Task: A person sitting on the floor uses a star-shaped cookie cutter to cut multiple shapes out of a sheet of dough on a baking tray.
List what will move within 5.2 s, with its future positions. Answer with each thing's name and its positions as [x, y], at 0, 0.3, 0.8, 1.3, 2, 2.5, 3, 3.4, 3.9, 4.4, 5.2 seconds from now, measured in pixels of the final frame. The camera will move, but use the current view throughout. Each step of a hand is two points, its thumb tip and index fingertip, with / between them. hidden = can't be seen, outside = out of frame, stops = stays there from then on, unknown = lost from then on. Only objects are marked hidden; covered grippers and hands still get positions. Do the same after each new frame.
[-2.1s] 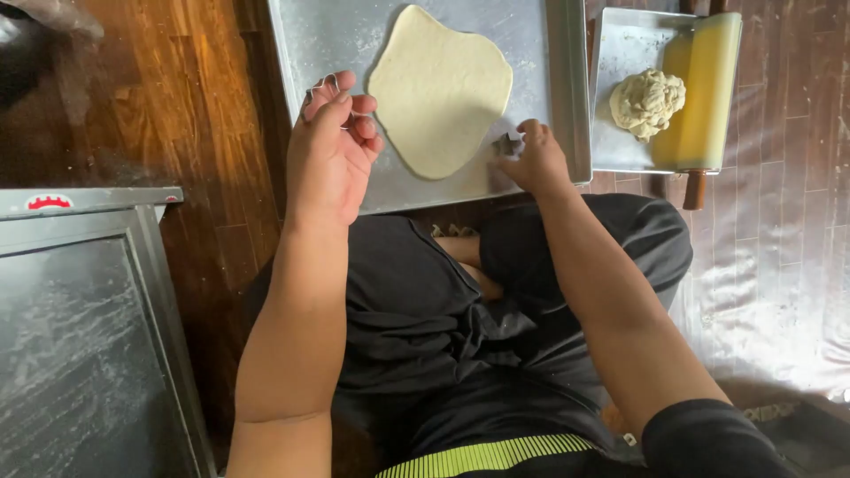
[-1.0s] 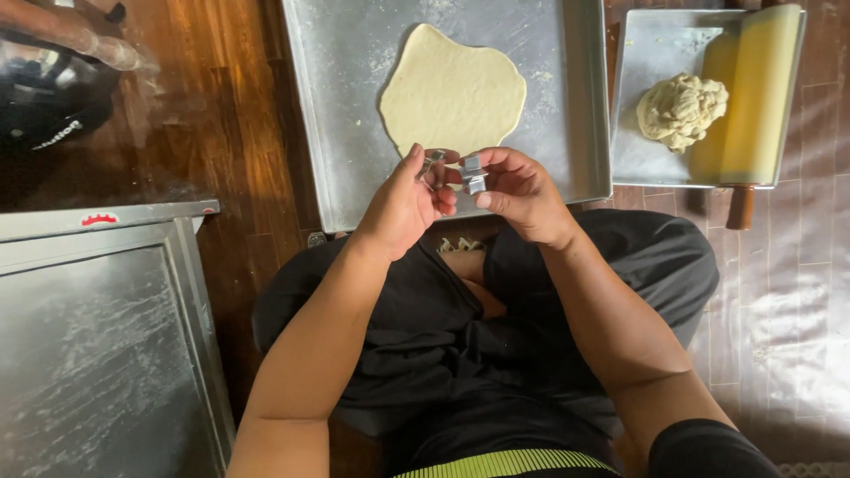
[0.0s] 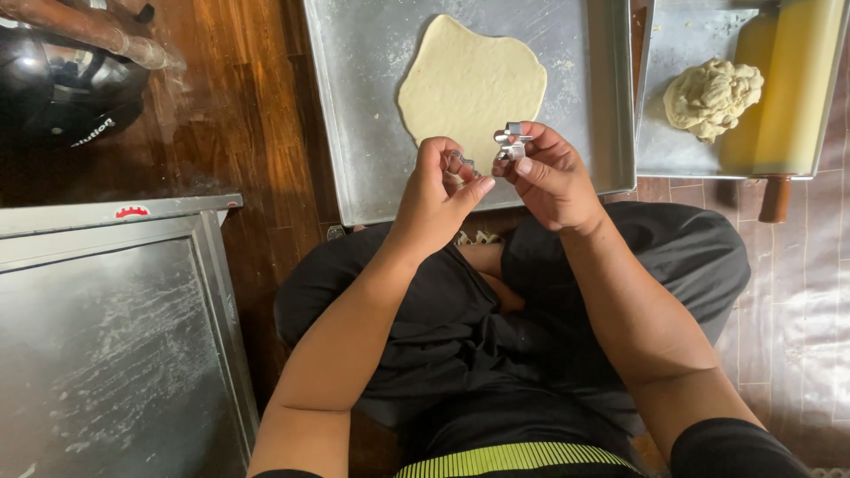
bell-shaped metal cookie cutter: [461, 166] [467, 162] [457, 171] [455, 182] [445, 157] [447, 151] [448, 142] [457, 153] [469, 168] [469, 164] [446, 165]
left hand: [492, 180]/[461, 153] [454, 160]/[470, 147] [431, 165]/[456, 155] [438, 172]/[452, 163] [419, 144]/[432, 151] [425, 144]/[438, 153] [449, 152]/[444, 149] [470, 165]/[449, 139] [490, 182]/[461, 147] [459, 168]/[475, 137] [443, 166]/[463, 135]

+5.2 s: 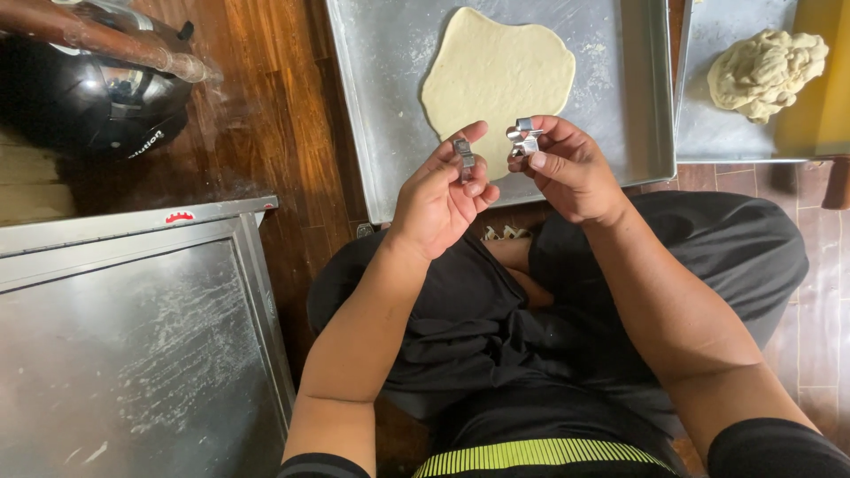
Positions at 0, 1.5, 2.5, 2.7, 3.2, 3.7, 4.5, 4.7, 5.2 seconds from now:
star-shaped metal cookie cutter: [523, 138] hidden [503, 157] [506, 161] [505, 159] hidden hidden hidden hidden
bell-shaped metal cookie cutter: [464, 157] [354, 147] [346, 146] [347, 146] [342, 143] [348, 144] [359, 137] [339, 127] [384, 126]
left hand: [460, 159]/[480, 125] [333, 133]/[371, 101] [323, 132]/[354, 100] [324, 131]/[354, 100] [321, 135]/[352, 102] [329, 136]/[360, 105] [348, 123]/[366, 96] [337, 131]/[355, 104] [372, 130]/[386, 104]
right hand: [534, 161]/[531, 129] [488, 170]/[481, 153] [483, 163]/[483, 151] [484, 167]/[482, 160] [483, 166]/[480, 160] [485, 165]/[491, 169] [455, 149]/[439, 111] [441, 136]/[433, 102] [447, 149]/[423, 114]

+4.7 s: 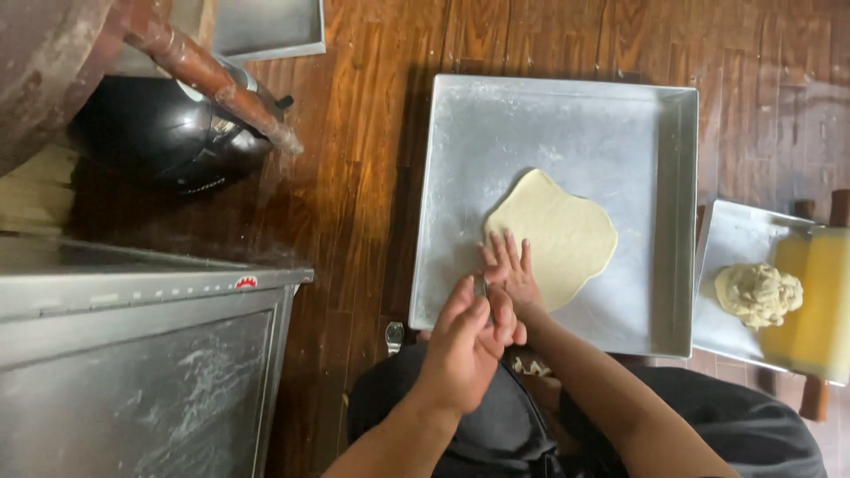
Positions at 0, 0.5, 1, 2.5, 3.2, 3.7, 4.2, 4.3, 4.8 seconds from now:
bell-shaped metal cookie cutter: [479, 288] [497, 289] [511, 289] [537, 307] [537, 306] [539, 305] [535, 308] [535, 307] [538, 300]
left hand: [483, 295]/[499, 271] [499, 295]/[500, 267] [504, 290]/[509, 271] [505, 268]/[505, 242] [504, 272]/[507, 247] [503, 270]/[508, 248] [505, 272]/[510, 250] [505, 273]/[510, 250] [487, 270]/[496, 242]
right hand: [478, 277]/[480, 245] [481, 290]/[475, 256] [548, 308]/[552, 287] [538, 323]/[536, 293] [540, 317]/[537, 294] [551, 315]/[548, 286] [539, 320]/[536, 293] [538, 321]/[535, 293] [538, 276]/[549, 262]

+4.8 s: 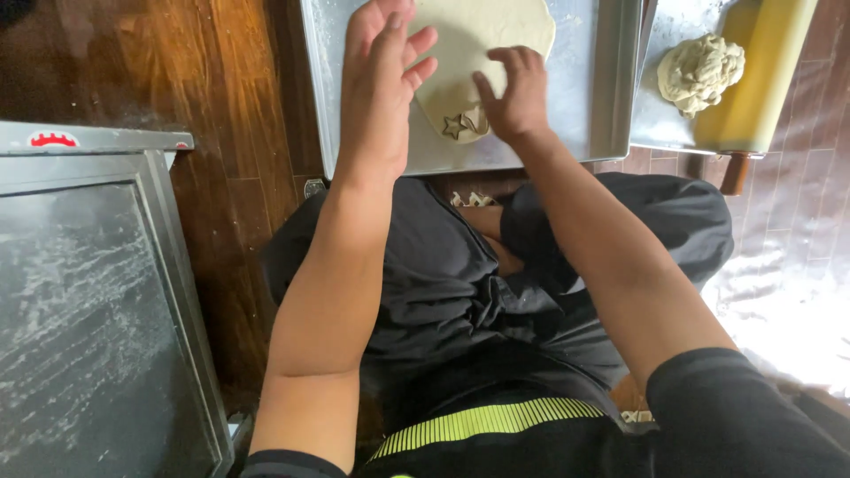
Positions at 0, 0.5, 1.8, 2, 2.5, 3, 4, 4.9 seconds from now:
star-shaped metal cookie cutter: [456, 126] [456, 126] [456, 126] [456, 126] [460, 118] [466, 109] [459, 106] [456, 100]
left hand: [394, 33]/outside [378, 16]/outside [461, 71]/[450, 48] [458, 115]/[452, 97] [455, 105]/[455, 112] [455, 110]/[455, 121] [432, 21]/outside outside
right hand: [479, 78]/[490, 57] [422, 90]/[438, 30] [501, 114]/[496, 89] [487, 112]/[483, 91] [477, 121]/[475, 100] [483, 121]/[478, 113] [465, 117]/[462, 102] [460, 105]/[456, 97]

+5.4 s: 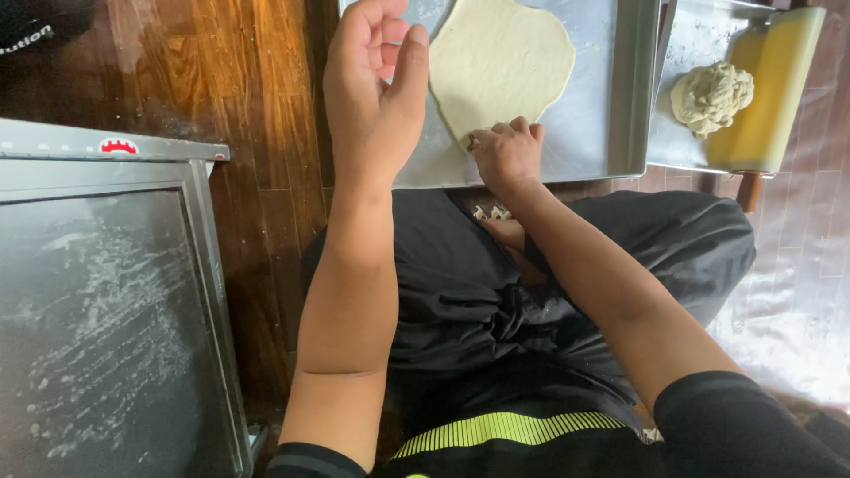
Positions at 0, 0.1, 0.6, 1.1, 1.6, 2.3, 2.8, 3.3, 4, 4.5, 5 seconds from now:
star-shaped metal cookie cutter: [474, 141] [474, 142] [476, 144] [476, 144] [524, 105] [526, 126] stops
left hand: [421, 39]/[406, 9] [423, 38]/[406, 4] [427, 35]/[410, 3] [428, 37]/[413, 2] [429, 35]/[414, 2] [474, 50]/[466, 19] [482, 50]/[477, 14] stops
right hand: [481, 145]/[480, 136] [482, 147]/[480, 139] [482, 144]/[480, 142] [482, 146]/[480, 139] [524, 108]/[521, 92] [535, 133]/[528, 116] [535, 129]/[526, 115] [553, 106]/[546, 93] [538, 130]/[527, 111] [538, 127]/[535, 99] [545, 90]/[550, 74]

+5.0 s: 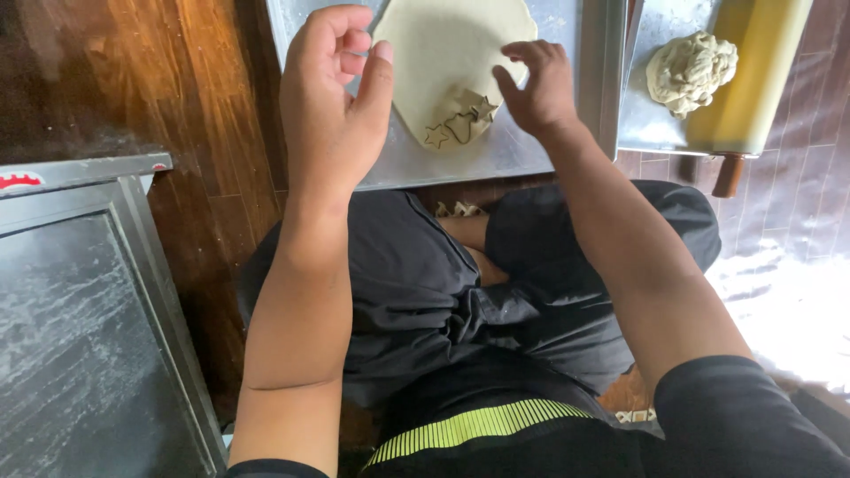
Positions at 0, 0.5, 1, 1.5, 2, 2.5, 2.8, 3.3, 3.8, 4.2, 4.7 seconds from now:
star-shaped metal cookie cutter: [483, 110] [483, 110] [483, 110] [483, 110] [483, 110] [472, 102] [465, 97] [454, 89] hidden hidden hidden
left hand: [386, 54]/[369, 19] [356, 46]/outside [357, 36]/outside [367, 31]/outside [342, 61]/[313, 20] [328, 22]/outside [340, 30]/outside [329, 18]/outside [344, 20]/outside [348, 20]/outside [352, 20]/outside
right hand: [502, 70]/[506, 53] [419, 67]/[448, 18] [410, 78]/[442, 6] [409, 87]/[442, 13] [559, 50]/[568, 42] [410, 69]/[443, 3] [407, 80]/[436, 11] [459, 88]/[457, 87] [462, 96]/[465, 101] stops

